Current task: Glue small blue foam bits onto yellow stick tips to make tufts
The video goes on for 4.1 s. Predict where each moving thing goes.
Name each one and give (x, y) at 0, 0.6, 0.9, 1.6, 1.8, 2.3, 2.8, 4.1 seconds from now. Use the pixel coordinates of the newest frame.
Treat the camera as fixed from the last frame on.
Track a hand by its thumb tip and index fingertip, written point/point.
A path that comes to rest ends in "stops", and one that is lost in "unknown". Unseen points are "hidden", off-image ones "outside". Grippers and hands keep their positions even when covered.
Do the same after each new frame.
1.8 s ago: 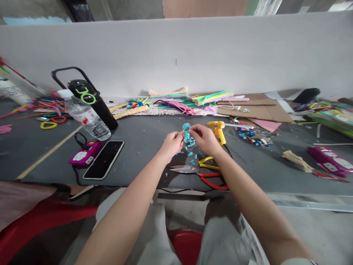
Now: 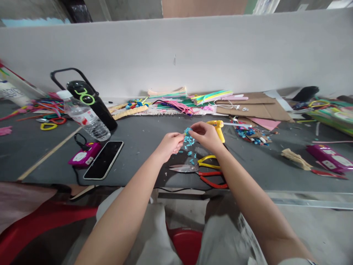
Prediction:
yellow stick with blue foam tuft: (187, 132) (186, 131) (186, 130) (186, 131) (186, 130) (183, 125) stops
left hand: (188, 136)/(181, 142) (186, 134)/(179, 141) (185, 133)/(178, 140) (184, 134)/(179, 140) (184, 133)/(178, 140) (182, 129)/(176, 137) (183, 128)/(180, 136) (185, 128)/(183, 134)
right hand: (189, 132)/(191, 130) (189, 134)/(188, 127) (189, 133)/(188, 127) (188, 133)/(189, 128) (190, 131)/(189, 127) (195, 123)/(197, 132) (182, 137)/(182, 136) (209, 133)/(217, 135)

